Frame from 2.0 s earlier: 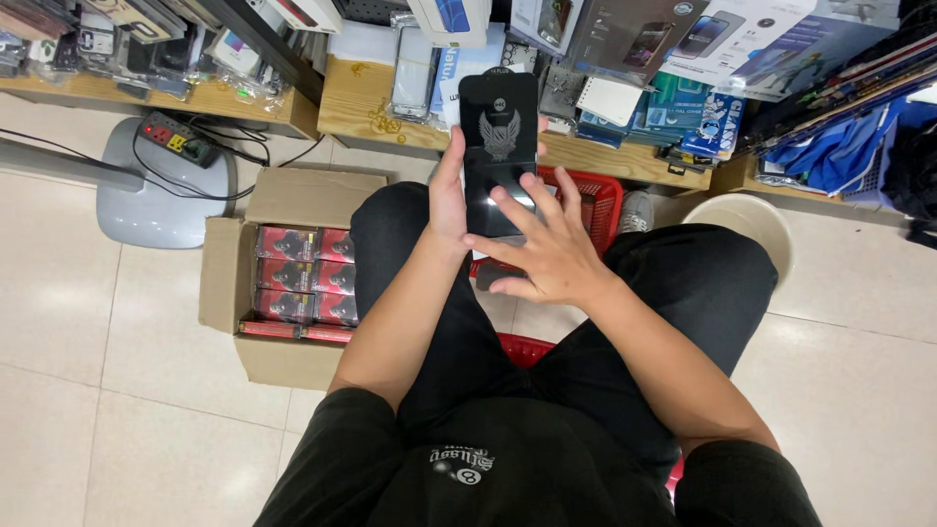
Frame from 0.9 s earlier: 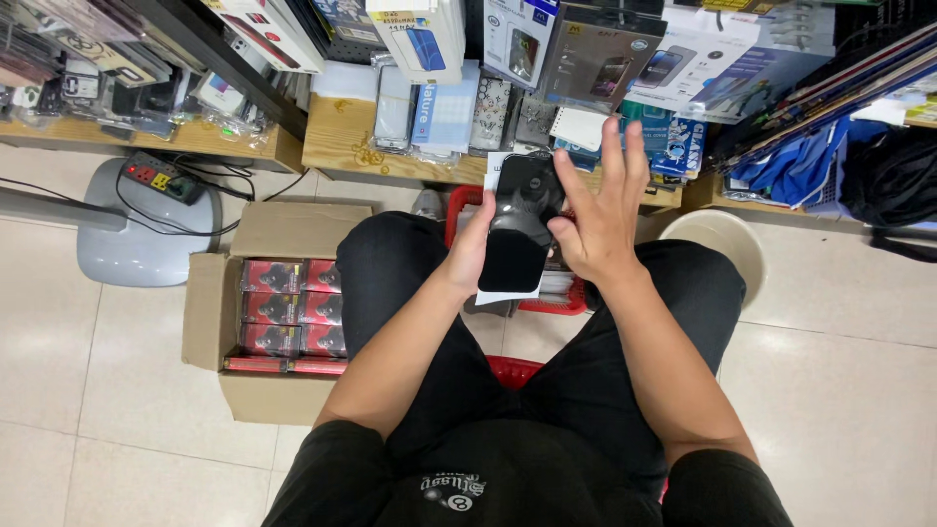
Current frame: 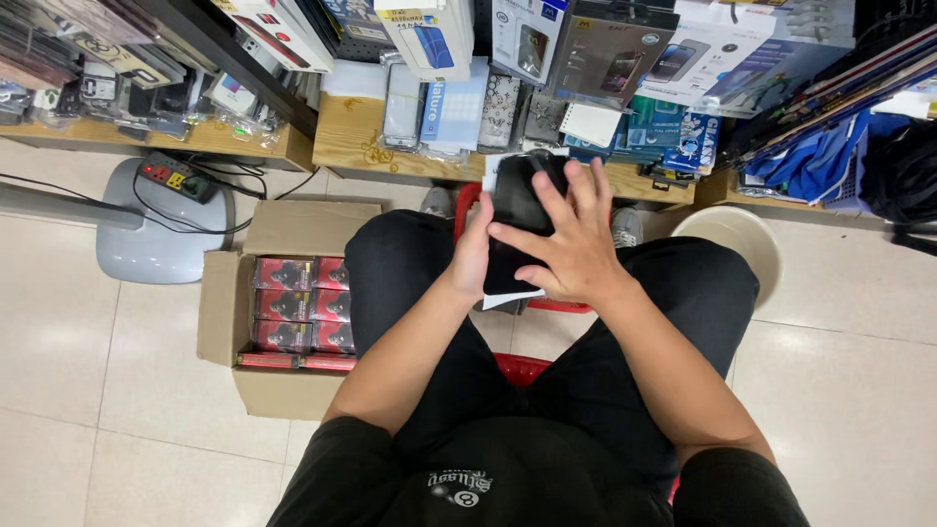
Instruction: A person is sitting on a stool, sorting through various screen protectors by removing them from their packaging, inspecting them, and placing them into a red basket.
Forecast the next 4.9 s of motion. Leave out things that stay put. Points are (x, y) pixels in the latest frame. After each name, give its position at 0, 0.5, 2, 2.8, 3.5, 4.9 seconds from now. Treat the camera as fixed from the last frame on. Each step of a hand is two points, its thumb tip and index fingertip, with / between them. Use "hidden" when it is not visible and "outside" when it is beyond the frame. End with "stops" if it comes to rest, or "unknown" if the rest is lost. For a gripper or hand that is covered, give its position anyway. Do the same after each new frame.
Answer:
black screen protector with eagle print: (520, 222) (538, 235) (471, 180) (525, 222) (494, 194) (470, 175)
white paper sleeve: (501, 242) (519, 245) (473, 201) (518, 233) (495, 210) (467, 196)
left hand: (487, 180)/(553, 181) (514, 203)/(557, 195) (436, 156)/(490, 140) (496, 179)/(542, 182) (460, 159)/(503, 145) (421, 152)/(466, 135)
right hand: (515, 280)/(487, 231) (523, 265)/(512, 198) (515, 306)/(489, 256) (563, 205)/(572, 148) (539, 218)/(525, 178) (507, 272)/(494, 227)

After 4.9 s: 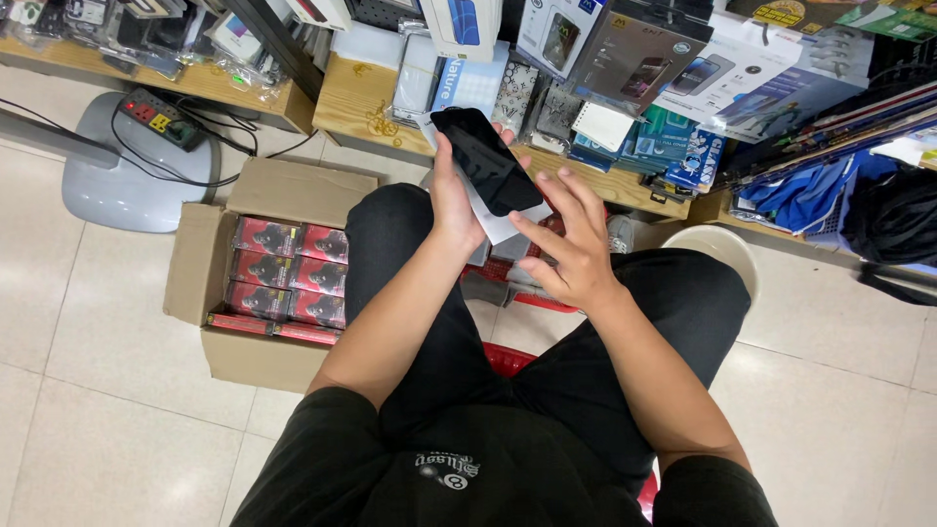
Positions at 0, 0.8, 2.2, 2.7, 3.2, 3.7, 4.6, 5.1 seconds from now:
black screen protector with eagle print: (486, 161) (551, 208) (635, 219) (632, 212) stops
white paper sleeve: (480, 181) (529, 199) (526, 190) (518, 193) (515, 192) (515, 194) (520, 196) (522, 200)
left hand: (440, 130)/(487, 120) (539, 192)/(529, 136) (553, 194)/(528, 137) (539, 187)/(523, 146) (520, 174)/(529, 151) (515, 174)/(528, 153) (521, 178)/(533, 157) (522, 180)/(532, 157)
right hand: (518, 263)/(510, 215) (571, 263)/(534, 216) (713, 168)/(656, 126) (708, 176)/(665, 127) (706, 176)/(658, 131) (704, 176)/(659, 135) (706, 176)/(659, 136) (700, 170)/(656, 132)

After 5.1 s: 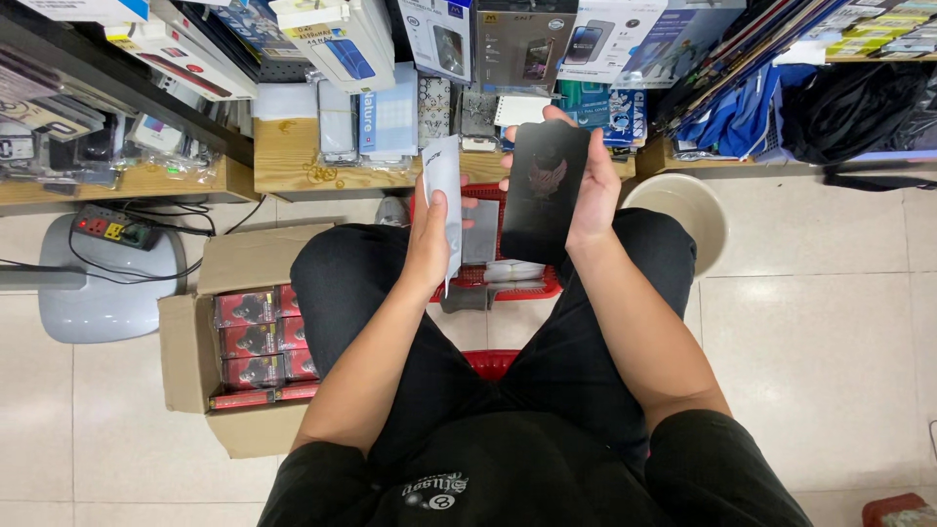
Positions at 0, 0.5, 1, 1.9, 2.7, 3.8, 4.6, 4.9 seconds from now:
black screen protector with eagle print: (545, 192) (521, 193) (497, 210) (544, 218) (582, 189) (508, 206) hidden hidden
white paper sleeve: (445, 209) (470, 207) (476, 251) (474, 246) (487, 278) (493, 281) (468, 250) (475, 234)
left hand: (435, 192)/(446, 165) (479, 204)/(465, 164) (461, 196)/(531, 217) (473, 206)/(477, 201) (507, 249)/(502, 254) (502, 223)/(500, 226) (469, 200)/(469, 204) (492, 214)/(478, 195)
right hand: (597, 133)/(545, 110) (565, 136)/(530, 113) (568, 148)/(529, 125) (596, 141)/(521, 142) (658, 112)/(579, 106) (562, 146)/(505, 147) (495, 181)/(480, 183) (490, 189)/(491, 166)

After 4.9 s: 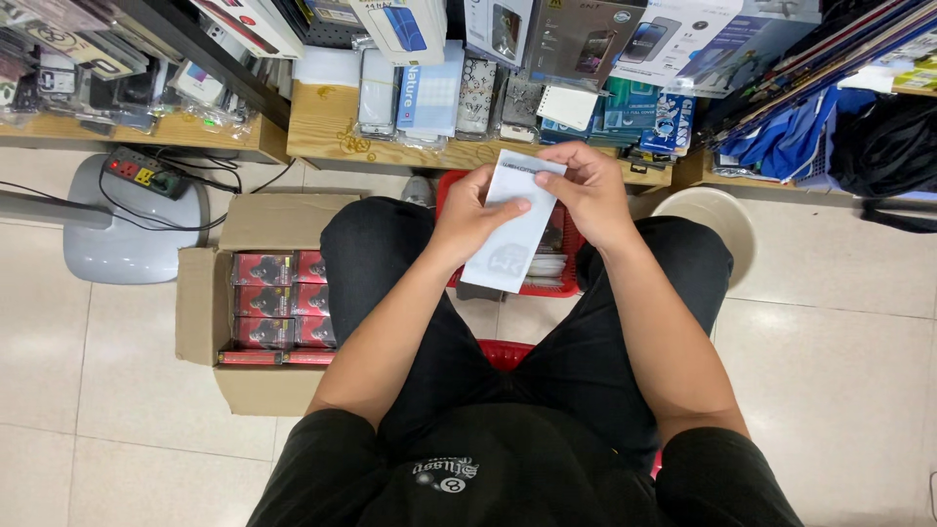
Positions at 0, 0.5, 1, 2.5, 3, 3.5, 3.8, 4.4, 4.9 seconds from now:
white paper sleeve: (512, 221) (491, 196) (511, 190) (458, 231) stops
white paper sleeve: hidden hidden hidden (511, 232) (506, 192) (537, 91) (473, 161) (466, 155) (473, 163)
left hand: (534, 202)/(522, 182) (505, 176)/(492, 173) (492, 184)/(483, 196) (565, 286)/(575, 268) (587, 260)/(581, 262) (483, 113)/(467, 79) (443, 111)/(512, 113) (413, 117)/(509, 125) (420, 133)/(519, 147)
right hand: (534, 178)/(538, 154) (503, 193)/(506, 170) (512, 206)/(516, 206) (508, 250)/(520, 247) (508, 197)/(517, 195) (548, 125)/(543, 119) (493, 181)/(487, 182) (475, 209)/(471, 202) (479, 208)/(471, 209)

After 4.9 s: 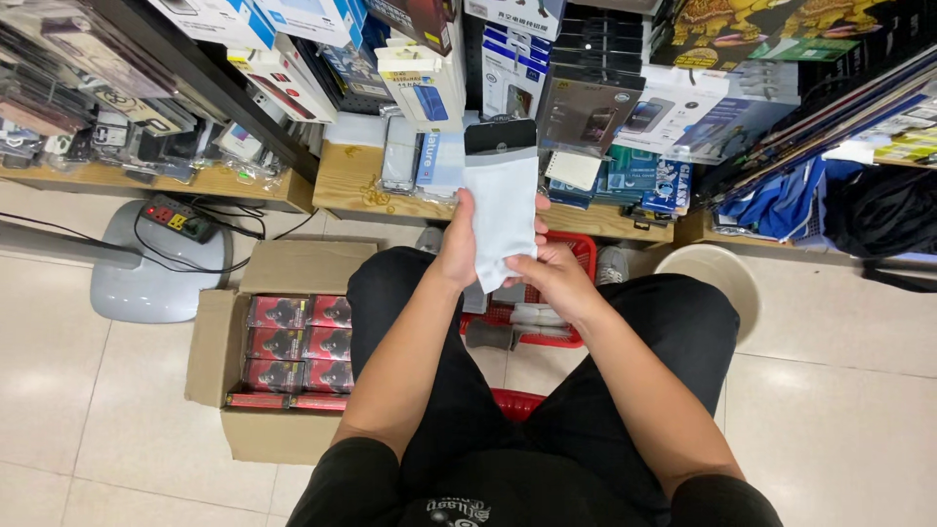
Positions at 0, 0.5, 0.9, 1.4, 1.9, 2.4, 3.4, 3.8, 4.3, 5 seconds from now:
black screen protector with eagle print: (501, 141) (553, 185) (602, 234) (673, 192) (541, 272) (521, 252) (505, 234) (478, 214) (518, 241) (464, 211)
white paper sleeve: (502, 217) (534, 266) (563, 316) (556, 313) (532, 285) (514, 258) (501, 244) (477, 226) (508, 246) (453, 219)
left hand: (458, 189)/(544, 203) (500, 209)/(576, 239) (539, 247)/(615, 307) (548, 287)/(601, 293) (516, 228)/(581, 250) (491, 213)/(565, 224) (476, 207)/(519, 200) (437, 179)/(505, 172) (493, 213)/(537, 212) (420, 181)/(490, 165)
right hand: (505, 257)/(497, 257) (608, 228)/(583, 191) (662, 250)/(597, 188) (758, 170)/(719, 127) (590, 228)/(548, 193) (612, 184)/(616, 218) (517, 285)/(509, 217) (497, 334)/(473, 276) (512, 273)/(516, 203) (462, 334)/(443, 284)

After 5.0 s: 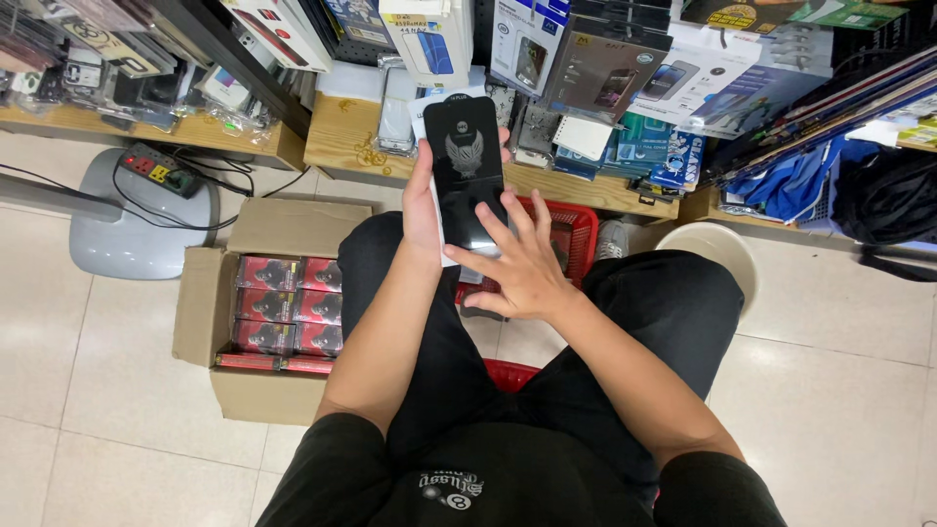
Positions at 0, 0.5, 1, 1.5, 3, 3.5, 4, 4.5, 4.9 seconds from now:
black screen protector with eagle print: (468, 177) (481, 183) (495, 193) (495, 193) (521, 221) (524, 223) (500, 202) (476, 183) (459, 175)
white paper sleeve: (457, 184) (478, 195) (492, 200) (490, 201) (515, 226) (519, 228) (500, 204) (474, 188) (458, 184)
left hand: (423, 141)/(498, 127) (432, 143)/(515, 140) (453, 154)/(514, 149) (444, 140)/(527, 145) (484, 182)/(523, 177) (495, 178)/(550, 197) (474, 161)/(527, 167) (440, 147)/(498, 128) (417, 144)/(474, 116)
right hand: (461, 307)/(443, 254) (507, 267)/(487, 212) (507, 263)/(487, 202) (488, 305)/(461, 255) (565, 219)/(576, 150) (573, 217)/(572, 153) (544, 264)/(528, 195) (525, 291)/(508, 228) (514, 289)/(505, 226)

